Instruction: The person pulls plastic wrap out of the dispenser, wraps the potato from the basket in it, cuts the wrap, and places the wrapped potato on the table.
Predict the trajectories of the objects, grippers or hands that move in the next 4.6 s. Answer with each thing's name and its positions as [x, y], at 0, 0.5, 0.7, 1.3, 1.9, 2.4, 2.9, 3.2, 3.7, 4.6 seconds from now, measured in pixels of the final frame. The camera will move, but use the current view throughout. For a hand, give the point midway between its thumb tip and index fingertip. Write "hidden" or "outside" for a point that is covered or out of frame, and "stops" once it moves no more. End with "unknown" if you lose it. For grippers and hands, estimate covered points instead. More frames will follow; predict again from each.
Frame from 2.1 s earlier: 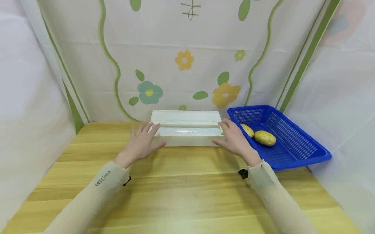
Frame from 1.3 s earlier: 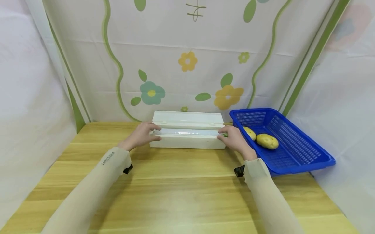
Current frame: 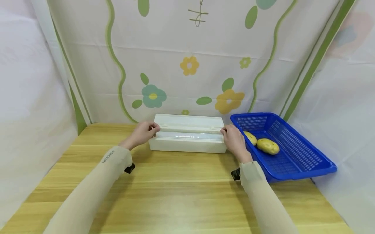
clear plastic wrap sheet: [190, 135] [190, 135] [190, 135] [190, 134] [190, 131] [190, 128] [191, 124] [192, 122] [193, 120] [193, 117]
left hand: [158, 130] [158, 128] [158, 130] [158, 128] [156, 123] [155, 117] [155, 109] [154, 107] [154, 102] [149, 92]
right hand: [221, 132] [222, 131] [222, 132] [223, 133] [224, 126] [228, 120] [232, 111] [234, 108] [238, 102] [242, 90]

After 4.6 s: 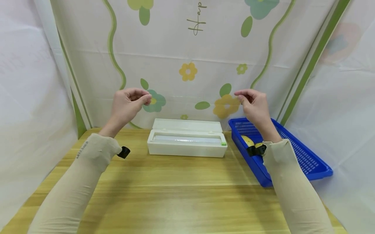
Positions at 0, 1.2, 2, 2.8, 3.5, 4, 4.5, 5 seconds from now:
clear plastic wrap sheet: [190, 120] [190, 120] [188, 163] [188, 170] [187, 173] stops
left hand: [149, 97] [141, 99] [130, 182] [135, 194] [141, 200] [143, 199] [144, 196] [145, 190]
right hand: [238, 94] [246, 97] [246, 182] [238, 193] [229, 197] [229, 200] [228, 200] [229, 204]

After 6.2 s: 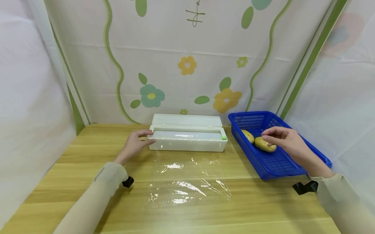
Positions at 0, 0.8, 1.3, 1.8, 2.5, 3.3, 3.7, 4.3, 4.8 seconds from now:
yellow potato: [265, 144] [265, 144] [265, 144] [265, 144] [265, 144] [264, 144] [267, 141] [268, 133] [263, 125]
right hand: [266, 137] [276, 129] [275, 128] [268, 131] [268, 142] [268, 144] [271, 140] [274, 134] [269, 125]

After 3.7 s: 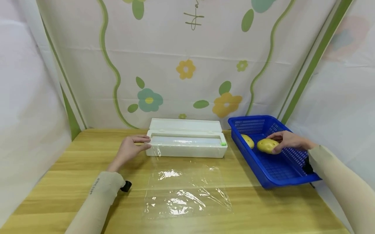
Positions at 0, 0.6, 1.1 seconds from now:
yellow potato: [268, 146] [270, 139] [265, 131]
right hand: [272, 145] [275, 139] [270, 131]

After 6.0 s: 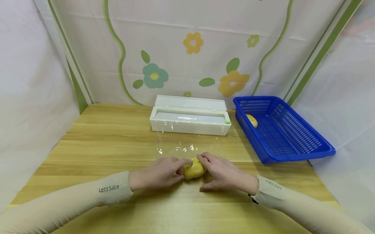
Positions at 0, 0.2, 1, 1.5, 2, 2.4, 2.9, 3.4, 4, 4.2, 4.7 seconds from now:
clear plastic wrap sheet: [190, 151] [191, 152] [191, 148] [191, 147] [191, 146] [190, 145] [190, 143] [189, 140] [190, 138] stops
yellow potato: [194, 169] [193, 168] [192, 163] [193, 164] [192, 161] [192, 160] [190, 156] [189, 152] [191, 149] [190, 147] [190, 144]
left hand: [187, 172] [187, 171] [186, 168] [189, 165] [189, 158] [189, 155] [187, 151] [185, 144] [186, 151] [186, 148] [185, 145]
right hand: [199, 173] [198, 172] [195, 163] [196, 165] [199, 159] [198, 164] [196, 161] [194, 154] [194, 150] [193, 147] [193, 143]

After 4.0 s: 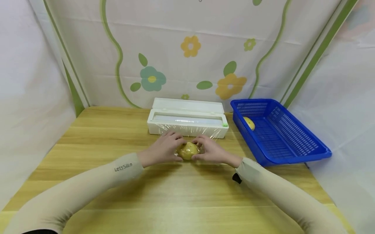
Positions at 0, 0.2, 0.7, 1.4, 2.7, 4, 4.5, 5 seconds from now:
clear plastic wrap sheet: [188, 141] [188, 140] [188, 139] [188, 135] [188, 134] [194, 137] [200, 138] [200, 138]
yellow potato: [189, 151] [188, 150] [188, 146] [188, 140] [188, 137] [188, 140] [191, 142] [191, 142]
left hand: [184, 154] [184, 151] [183, 148] [185, 141] [184, 138] [185, 139] [199, 135] [219, 123]
right hand: [191, 153] [191, 150] [191, 146] [193, 142] [194, 138] [223, 128] stops

